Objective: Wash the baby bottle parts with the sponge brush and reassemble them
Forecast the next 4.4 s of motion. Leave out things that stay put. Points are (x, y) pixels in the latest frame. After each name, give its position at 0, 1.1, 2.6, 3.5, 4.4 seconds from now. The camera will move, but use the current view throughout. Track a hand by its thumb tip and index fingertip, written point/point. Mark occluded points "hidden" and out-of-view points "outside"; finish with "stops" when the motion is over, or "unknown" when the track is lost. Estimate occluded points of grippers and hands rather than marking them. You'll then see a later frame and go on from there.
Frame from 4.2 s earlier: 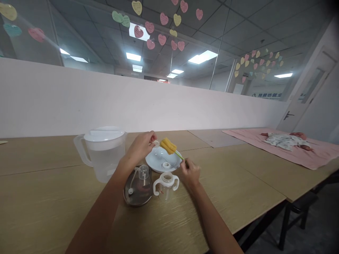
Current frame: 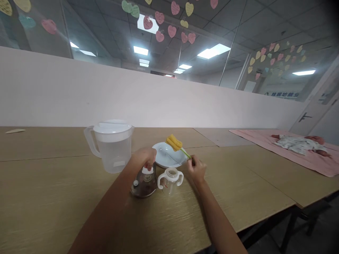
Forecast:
clear baby bottle with white handles: (171, 181) (171, 183) (158, 138) (154, 138) (181, 168)
white screw collar ring: (148, 169) hidden (148, 177) stops
left hand: (149, 172)/(152, 166) (181, 184)/(175, 180) (163, 141)/(173, 137) (160, 141)/(166, 141) (188, 173)/(192, 160)

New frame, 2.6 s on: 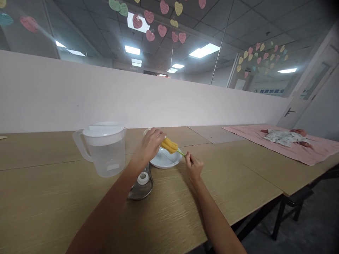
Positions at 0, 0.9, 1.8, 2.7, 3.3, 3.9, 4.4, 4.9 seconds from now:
yellow sponge brush with green handle: (175, 149) (164, 152) hidden (181, 151) stops
clear baby bottle with white handles: (152, 139) (147, 140) (175, 168) (167, 182) stops
bottle straw with white weight: (130, 178) (130, 178) (130, 178) (130, 178) (130, 178) (135, 156) (160, 143) (164, 143)
thin wire straw brush: (168, 159) hidden hidden (166, 157) (164, 158) (174, 153) (176, 149) (178, 149)
left hand: (157, 142)/(166, 137) (154, 142)/(160, 142) (182, 173)/(185, 159) (152, 161)/(152, 159) (141, 175)/(137, 172) (139, 151)/(143, 151) (160, 143)/(162, 144) (163, 143)/(165, 143)
right hand: (188, 154)/(187, 163) (188, 155)/(187, 162) (184, 165)/(186, 165) (171, 159)/(170, 162) (170, 158)/(171, 163) (185, 151)/(185, 151) (194, 148)/(192, 150) (193, 148)/(191, 150)

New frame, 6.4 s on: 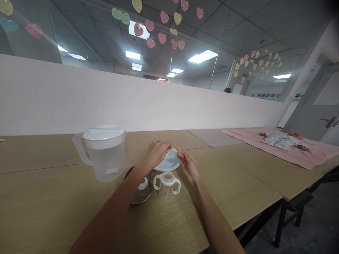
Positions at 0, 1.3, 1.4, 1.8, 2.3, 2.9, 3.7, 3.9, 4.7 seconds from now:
bottle straw with white weight: (169, 150) (176, 151) (176, 151) (172, 152) (173, 152) (166, 148) hidden hidden (164, 141)
thin wire straw brush: (175, 153) (182, 155) (182, 155) (177, 154) (182, 156) hidden hidden hidden (190, 158)
left hand: (169, 150)/(170, 151) (171, 151)/(173, 154) (171, 151)/(173, 155) (167, 152)/(171, 150) (169, 153)/(172, 154) (164, 148)/(166, 149) (156, 161)/(158, 163) (154, 161)/(156, 163) (166, 135)/(167, 134)
right hand: (185, 152)/(182, 153) (190, 151)/(188, 152) (191, 151)/(188, 152) (185, 153)/(182, 153) (192, 152)/(191, 154) (207, 157)/(205, 158) (210, 164)/(206, 162) (209, 164)/(206, 162) (198, 158)/(195, 162)

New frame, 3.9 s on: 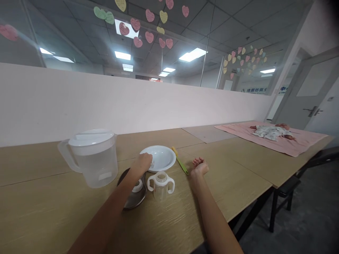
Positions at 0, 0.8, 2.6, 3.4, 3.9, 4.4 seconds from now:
white screw collar ring: (137, 186) (137, 186) hidden (172, 165) (177, 170) (177, 169)
clear silicone nipple: (135, 183) (135, 183) hidden (167, 166) (170, 172) (168, 171)
thin wire straw brush: hidden (184, 157) (164, 163) (159, 163) (154, 163) (154, 163)
left hand: (148, 163)/(150, 164) (156, 136)/(157, 134) unknown
right hand: (203, 160)/(200, 159) (192, 155)/(189, 159) (180, 154)/(176, 162) (168, 173)/(175, 157) (175, 168)/(176, 167) (174, 162)/(178, 163)

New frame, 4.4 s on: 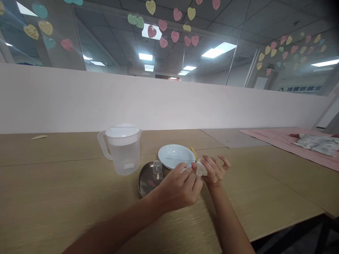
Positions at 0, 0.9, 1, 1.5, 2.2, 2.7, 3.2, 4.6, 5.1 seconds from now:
white screw collar ring: (201, 168) (204, 164) (199, 170) (184, 175) stops
clear silicone nipple: (196, 168) (207, 162) (201, 168) (185, 171) (184, 169) stops
left hand: (196, 178)/(195, 179) (184, 176)/(182, 164) (186, 182)/(181, 167) (186, 184)/(181, 168) (186, 184)/(179, 168) (184, 182)/(177, 168) (185, 183)/(181, 168) (186, 183)/(179, 167) (160, 160)/(156, 148)
right hand: (196, 161)/(201, 163) (203, 161)/(205, 159) (195, 167)/(197, 163) (185, 170)/(182, 167) (190, 173)/(188, 165) (187, 182)/(184, 176) (194, 169)/(190, 162) (197, 162)/(188, 170) (197, 163)/(185, 167)

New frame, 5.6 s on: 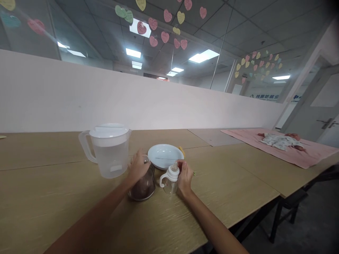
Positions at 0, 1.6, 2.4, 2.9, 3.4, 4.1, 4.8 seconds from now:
clear dome bottle cap: hidden (175, 167) (175, 167) (175, 169) (179, 168) (177, 161) (174, 160)
right hand: (184, 163)/(176, 164) (182, 167)/(176, 158) (184, 167)/(180, 156) (174, 173)/(174, 159) (178, 170)/(181, 158) (179, 164)/(175, 157) (176, 162)/(171, 155)

